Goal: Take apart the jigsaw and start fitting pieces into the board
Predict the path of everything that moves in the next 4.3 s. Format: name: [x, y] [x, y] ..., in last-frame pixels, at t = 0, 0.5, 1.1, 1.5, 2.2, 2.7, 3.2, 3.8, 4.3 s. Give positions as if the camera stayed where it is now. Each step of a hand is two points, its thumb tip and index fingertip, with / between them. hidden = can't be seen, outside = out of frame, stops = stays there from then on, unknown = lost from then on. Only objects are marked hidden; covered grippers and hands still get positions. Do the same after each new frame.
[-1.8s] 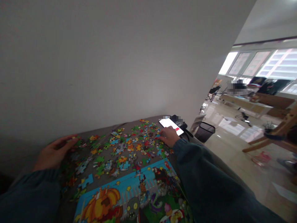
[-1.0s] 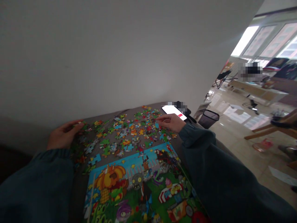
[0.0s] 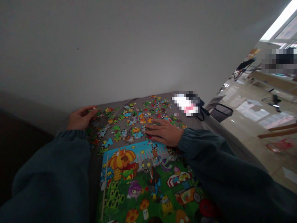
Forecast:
green and white puzzle piece: [95, 110] [96, 110] [95, 109] [66, 82] [141, 171] [143, 178] [143, 179] hidden hidden
white mushroom face puzzle piece: hidden hidden hidden hidden hidden [167, 193] [168, 189] [167, 189] [163, 188]
left hand: [98, 110]/[96, 107] [98, 110]/[97, 107] [99, 109]/[98, 106] [82, 81]/[77, 71] [151, 177]/[147, 154] [153, 187]/[151, 156] [143, 179]/[146, 174] [149, 204]/[150, 195] [149, 212]/[147, 199]
right hand: [151, 139]/[143, 133] [153, 135]/[148, 131] [154, 134]/[148, 132] [154, 134]/[149, 132] [150, 184]/[138, 163] [147, 182]/[143, 181] [175, 193]/[163, 179] [173, 187]/[170, 192] [167, 187]/[162, 188]

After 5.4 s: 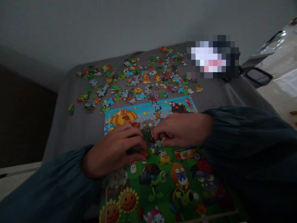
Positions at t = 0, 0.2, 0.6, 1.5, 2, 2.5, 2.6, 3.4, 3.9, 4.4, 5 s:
white mushroom face puzzle piece: [159, 144] [159, 143] [159, 145] [135, 148] [131, 160] [130, 163] [130, 163] [132, 161] [133, 163] [132, 166] [131, 170]
left hand: [146, 157]/[145, 151] [147, 161]/[144, 151] [147, 160]/[139, 151] [135, 147]/[144, 145] [134, 162]/[138, 162] [132, 164]/[138, 162] [132, 164]/[138, 157] [131, 168]/[136, 159] [131, 162]/[139, 162] [130, 168]/[136, 163] [129, 173]/[136, 162]
right hand: [163, 144]/[158, 144] [164, 143]/[159, 144] [163, 143]/[160, 145] [145, 142]/[151, 147] [145, 139]/[149, 144] [146, 139]/[149, 144] [146, 139]/[149, 143] [147, 151]/[143, 146] [148, 152]/[143, 149] [148, 154]/[143, 149] [148, 154]/[141, 149]

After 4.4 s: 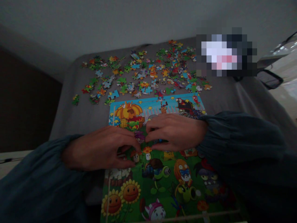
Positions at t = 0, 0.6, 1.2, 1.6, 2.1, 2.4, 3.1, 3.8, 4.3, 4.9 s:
green and white puzzle piece: hidden hidden hidden [121, 159] [124, 163] [124, 163] [125, 166] [123, 168] stops
left hand: [134, 161]/[139, 156] [132, 166]/[139, 156] [132, 160]/[139, 155] [130, 157]/[137, 153] [130, 165]/[137, 160] [130, 165]/[138, 160] [133, 170]/[140, 165] [124, 157]/[116, 148] [119, 157]/[113, 148] [129, 87]/[130, 86]
right hand: [152, 148]/[146, 143] [152, 149]/[145, 142] [152, 149]/[146, 142] [152, 148]/[145, 142] [153, 148]/[146, 142] [153, 148]/[145, 142] [153, 148]/[145, 142] [152, 148]/[146, 142] [150, 149]/[145, 141] [163, 98]/[159, 101]

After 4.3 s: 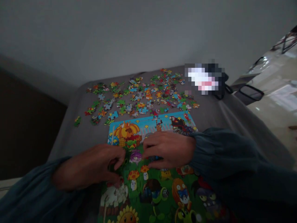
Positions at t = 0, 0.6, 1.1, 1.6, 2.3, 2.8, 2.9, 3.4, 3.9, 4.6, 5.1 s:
orange mushroom cap puzzle piece: hidden hidden [127, 99] [126, 133] [132, 173] hidden hidden hidden hidden hidden [134, 176]
left hand: [117, 179]/[112, 169] [128, 110]/[129, 108] [133, 100]/[132, 101] [126, 130]/[126, 130] [136, 169]/[145, 172] [140, 176]/[147, 182] [141, 178]/[146, 183] [138, 175]/[138, 172] [138, 175]/[136, 172] [137, 176]/[137, 174] [137, 166]/[141, 172]
right hand: [148, 168]/[143, 160] [158, 118]/[155, 120] [159, 118]/[155, 119] [152, 122]/[146, 117] [144, 128]/[138, 117] [145, 128]/[138, 117] [145, 127]/[138, 117] [145, 127]/[138, 117] [145, 128]/[138, 117] [145, 127]/[138, 118] [146, 125]/[138, 115]

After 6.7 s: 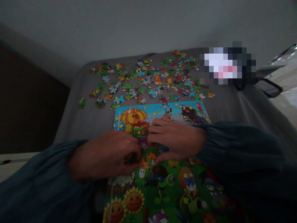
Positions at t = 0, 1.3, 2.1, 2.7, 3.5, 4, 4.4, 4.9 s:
white mushroom face puzzle piece: [142, 173] [142, 173] [142, 173] [142, 173] [138, 167] stops
orange mushroom cap puzzle piece: [144, 164] [142, 161] [138, 159] [140, 159] [141, 159] [138, 160] stops
left hand: [134, 161]/[135, 166] [131, 161]/[131, 166] [131, 156]/[127, 156] [137, 160]/[130, 157] [138, 159]/[131, 160] [132, 163]/[126, 158] [130, 169]/[124, 157] [130, 170]/[123, 157]
right hand: [154, 168]/[151, 147] [147, 170]/[147, 146] [151, 178]/[145, 152] [146, 177]/[143, 155] [156, 199]/[142, 175] [158, 200]/[139, 177] [158, 201]/[139, 177] [158, 204]/[139, 177]

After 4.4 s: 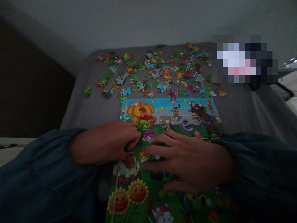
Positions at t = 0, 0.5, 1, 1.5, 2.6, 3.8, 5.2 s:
left hand: [134, 161]/[129, 149] [134, 162]/[128, 149] [135, 164]/[128, 149] [133, 164]/[129, 149] [134, 165]/[129, 149] [137, 135]/[126, 132] [127, 89]/[127, 90]
right hand: [163, 194]/[144, 169] [163, 197]/[145, 169] [164, 207]/[146, 170] [164, 208]/[146, 170] outside/[147, 166] [152, 205]/[144, 169] [162, 90]/[159, 80]

